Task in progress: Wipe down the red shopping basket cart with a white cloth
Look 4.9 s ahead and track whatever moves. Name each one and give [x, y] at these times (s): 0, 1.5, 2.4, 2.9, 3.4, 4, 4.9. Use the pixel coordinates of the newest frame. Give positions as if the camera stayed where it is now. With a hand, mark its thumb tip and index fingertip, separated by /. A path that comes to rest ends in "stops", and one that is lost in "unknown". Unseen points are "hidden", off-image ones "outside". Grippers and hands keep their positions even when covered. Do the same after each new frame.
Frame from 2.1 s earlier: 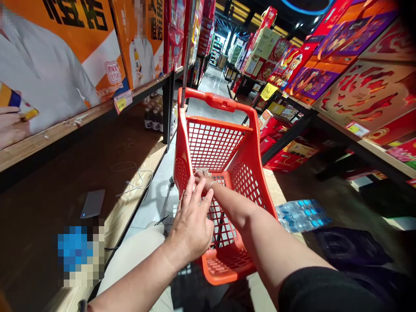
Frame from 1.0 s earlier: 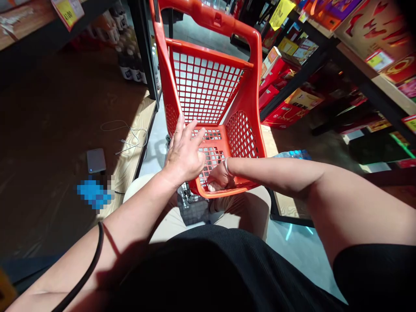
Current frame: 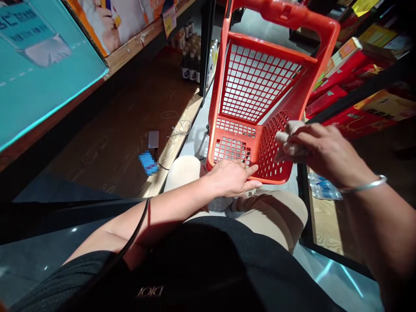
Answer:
red shopping basket cart: [257, 108] [269, 105] [264, 97] [266, 93] [266, 93] [264, 92] [267, 96]
white cloth: [290, 141] [286, 133] [294, 107] [270, 121] [283, 112] [282, 112] [252, 118]
left hand: [261, 183]/[255, 166] [246, 155]/[232, 152] [257, 162]/[256, 149] [249, 153]/[239, 150] [243, 139]/[233, 147] [244, 142]/[232, 147] [246, 141]/[243, 138]
right hand: [292, 147]/[283, 140] [290, 146]/[283, 136] [296, 114]/[293, 109] [269, 137]/[264, 125] [274, 128]/[277, 113] [274, 125]/[272, 115] [255, 127]/[251, 119]

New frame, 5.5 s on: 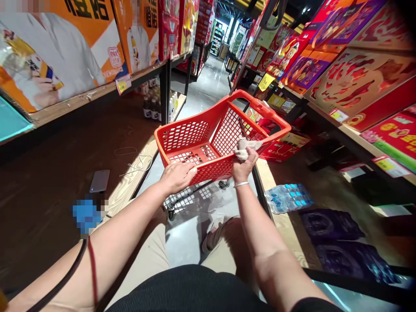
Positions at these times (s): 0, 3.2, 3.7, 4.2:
white cloth: [246, 148] hidden [218, 165] [249, 148]
left hand: [196, 168]/[194, 172] [190, 168]/[188, 170] [194, 163]/[192, 166] [206, 167]/[205, 157]

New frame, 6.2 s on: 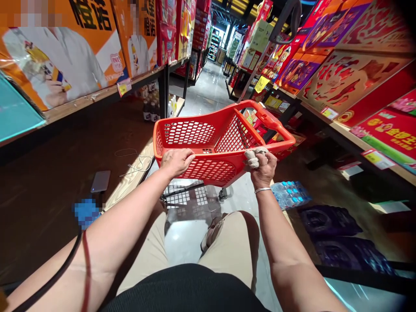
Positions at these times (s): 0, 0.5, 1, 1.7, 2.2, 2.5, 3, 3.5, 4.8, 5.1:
white cloth: [254, 158] [232, 163] [244, 164] [219, 178] [208, 179] [249, 150] [211, 154] [254, 150] [224, 164] [244, 160]
left hand: [194, 156]/[191, 157] [193, 155]/[190, 157] [193, 155]/[189, 157] [193, 155]/[190, 157] [192, 156]/[189, 158] [192, 156]/[190, 157] [198, 157]/[201, 146] [205, 154]/[201, 156] [200, 153]/[198, 154] [199, 152]/[198, 153]
right hand: [249, 161]/[253, 154] [228, 167]/[231, 160] [238, 168]/[244, 161] [221, 168]/[221, 171] [206, 172]/[210, 173] [242, 153]/[257, 144] [202, 166]/[201, 154] [249, 163]/[245, 155] [220, 173]/[214, 167] [238, 171]/[234, 163]

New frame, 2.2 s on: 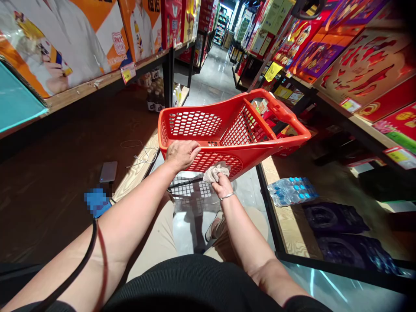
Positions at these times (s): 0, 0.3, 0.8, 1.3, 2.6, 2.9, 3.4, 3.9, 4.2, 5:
red shopping basket cart: [221, 136] [221, 139] [225, 138] [225, 138] [221, 137] [221, 138] [217, 136] [214, 135] stops
white cloth: [215, 173] [263, 145] [220, 147] [266, 144] [233, 158] [254, 155] [267, 152] [227, 173] [298, 142] [267, 136]
left hand: [200, 148]/[197, 150] [200, 149]/[197, 150] [207, 151]/[210, 138] [213, 147]/[209, 149] [208, 146]/[206, 147] [208, 145]/[206, 146] [201, 141]/[198, 143] [198, 137]/[191, 141] [196, 133]/[190, 141] [220, 144]/[219, 139]
right hand: [214, 166]/[218, 167] [255, 148]/[272, 139] [210, 160]/[210, 147] [260, 158]/[256, 149] [228, 167]/[222, 160] [247, 166]/[242, 158] [257, 163]/[257, 155] [225, 178]/[227, 174] [283, 151]/[292, 138] [271, 138]/[271, 133]

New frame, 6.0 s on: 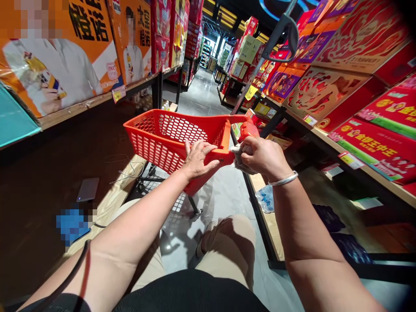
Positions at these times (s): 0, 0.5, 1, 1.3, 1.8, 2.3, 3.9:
red shopping basket cart: [192, 149] [197, 148] [202, 145] [203, 152] [202, 151] [204, 154] [207, 151]
white cloth: [240, 158] [252, 147] [257, 133] [247, 142] [239, 157] [253, 157] [183, 197]
left hand: [218, 161]/[218, 148] [214, 153]/[213, 149] [206, 148]/[208, 153] [206, 147]/[207, 153] [212, 161]/[213, 155] [210, 160]/[214, 154] [207, 155]/[210, 152]
right hand: [244, 154]/[243, 149] [249, 153]/[248, 148] [260, 138]/[257, 134] [245, 145]/[246, 137] [233, 155]/[237, 142] [248, 163]/[253, 151] [184, 200]/[176, 197]

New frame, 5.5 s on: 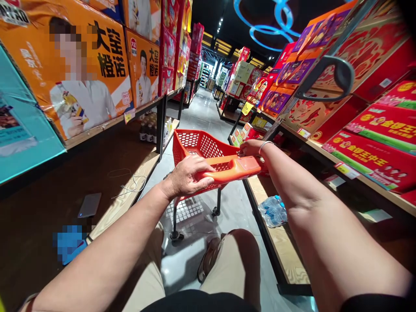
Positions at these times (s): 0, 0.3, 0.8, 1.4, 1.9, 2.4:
white cloth: hidden [243, 145] [256, 159] [263, 167] [249, 169] [259, 168]
left hand: [212, 179]/[214, 174] [206, 171]/[212, 164] [213, 169]/[211, 159] [213, 165]/[199, 162] [198, 152]/[186, 157] [224, 171]/[226, 160]
right hand: [234, 152]/[237, 150] [240, 156]/[233, 145] [257, 164]/[253, 159] [254, 179]/[251, 179] [246, 179]/[242, 176] [256, 174]/[257, 168]

